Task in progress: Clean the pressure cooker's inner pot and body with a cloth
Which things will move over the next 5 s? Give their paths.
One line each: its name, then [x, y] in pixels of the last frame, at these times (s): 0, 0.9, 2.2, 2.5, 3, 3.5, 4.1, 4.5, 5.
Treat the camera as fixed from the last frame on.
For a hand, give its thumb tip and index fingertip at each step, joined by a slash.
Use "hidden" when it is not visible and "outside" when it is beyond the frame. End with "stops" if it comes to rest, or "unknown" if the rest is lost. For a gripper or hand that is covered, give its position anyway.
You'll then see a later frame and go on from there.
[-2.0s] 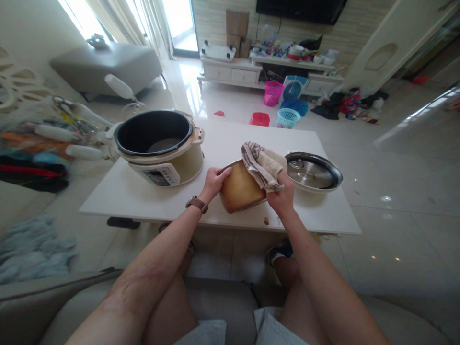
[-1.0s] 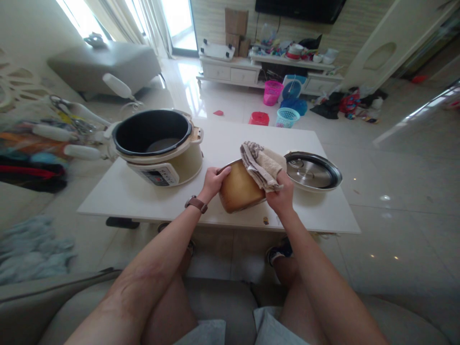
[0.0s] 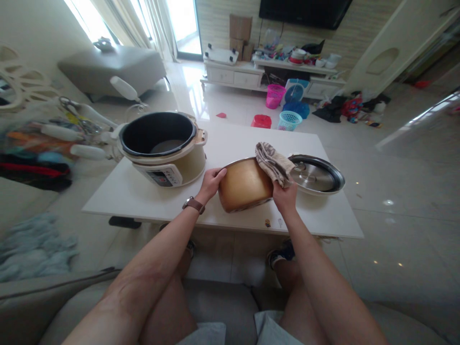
beige patterned cloth: [275, 164] [270, 164] [269, 167] [276, 162] [277, 165] [264, 170] [284, 164] [278, 164] [260, 172]
left hand: [227, 169]/[216, 180] [228, 170]/[215, 183] [232, 167]/[218, 180] [224, 169]/[214, 183] [236, 167]/[222, 178] [234, 168]/[221, 181] [228, 168]/[218, 179] [234, 167]/[220, 179] [234, 167]/[221, 180]
right hand: [271, 176]/[270, 169] [270, 178]/[269, 170] [270, 180]/[269, 169] [273, 174]/[272, 167] [274, 177]/[273, 169] [266, 184]/[264, 170] [278, 172]/[279, 166] [275, 174]/[273, 167] [261, 187]/[259, 170]

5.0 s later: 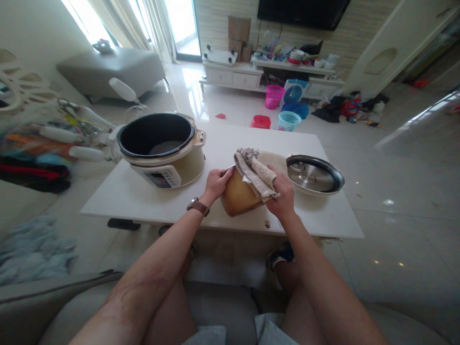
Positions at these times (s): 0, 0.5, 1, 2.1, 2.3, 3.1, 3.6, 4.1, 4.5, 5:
beige patterned cloth: [259, 172] [282, 164] [281, 164] [281, 166] [282, 166] [271, 164] [280, 165] [279, 164] [261, 168] [270, 163]
left hand: [233, 168]/[220, 181] [222, 172]/[215, 185] [233, 166]/[221, 179] [224, 168]/[214, 181] [233, 165]/[219, 179] [230, 167]/[216, 182] [222, 171]/[212, 184] [235, 168]/[221, 179] [235, 168]/[221, 181] [229, 171]/[215, 184]
right hand: [260, 188]/[259, 171] [277, 172]/[276, 168] [274, 174]/[272, 170] [275, 172]/[275, 168] [276, 172]/[275, 169] [269, 177]/[269, 171] [275, 172]/[275, 169] [273, 174]/[271, 170] [262, 183]/[260, 170] [269, 176]/[268, 170]

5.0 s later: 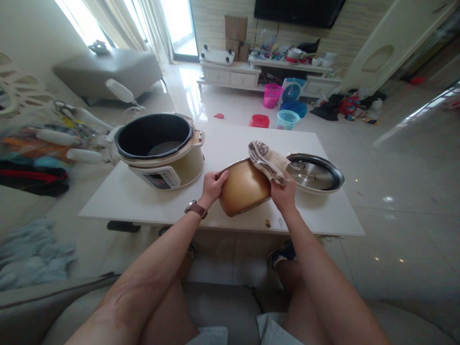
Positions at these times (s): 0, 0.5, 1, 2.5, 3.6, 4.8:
beige patterned cloth: [270, 162] [280, 163] [263, 168] [262, 169] [280, 162] [280, 163]
right hand: [269, 175]/[268, 169] [274, 170]/[273, 167] [262, 183]/[261, 172] [261, 184]/[259, 172] [276, 169]/[275, 165] [276, 170]/[276, 165]

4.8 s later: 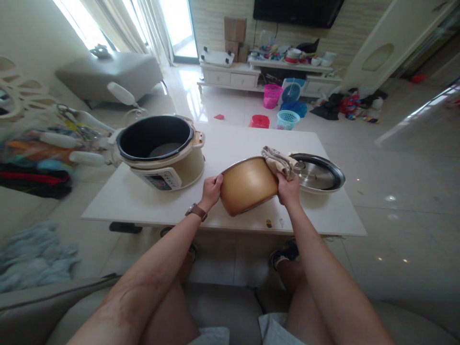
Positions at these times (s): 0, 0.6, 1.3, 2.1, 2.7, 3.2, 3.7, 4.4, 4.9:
beige patterned cloth: [280, 163] [279, 162] [266, 163] [283, 162] [263, 167] [278, 162] stops
left hand: [223, 173]/[214, 187] [235, 167]/[221, 180] [230, 171]/[218, 185] [235, 165]/[222, 179] [234, 166]/[221, 182] [223, 169]/[213, 183] [231, 164]/[217, 181] stops
right hand: [276, 170]/[276, 165] [274, 172]/[274, 166] [269, 177]/[267, 168] [277, 170]/[275, 167] [266, 181]/[264, 170] [274, 172]/[275, 164] stops

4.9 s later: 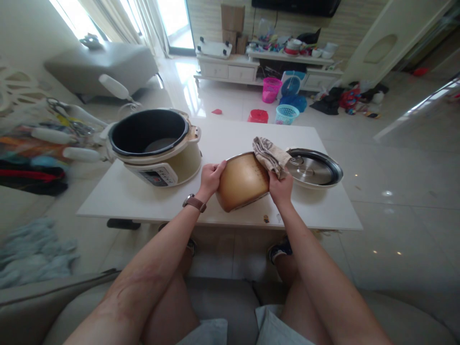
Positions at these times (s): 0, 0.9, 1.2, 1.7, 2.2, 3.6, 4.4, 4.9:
beige patterned cloth: [272, 156] [250, 170] [263, 159] [278, 158] [269, 158] [280, 159] [259, 161] [279, 157]
right hand: [268, 168]/[269, 161] [244, 192]/[241, 177] [265, 171]/[263, 166] [272, 166]/[272, 161] [267, 171]/[266, 162] [275, 165]/[275, 163] [262, 175]/[261, 165] [273, 165]/[273, 160]

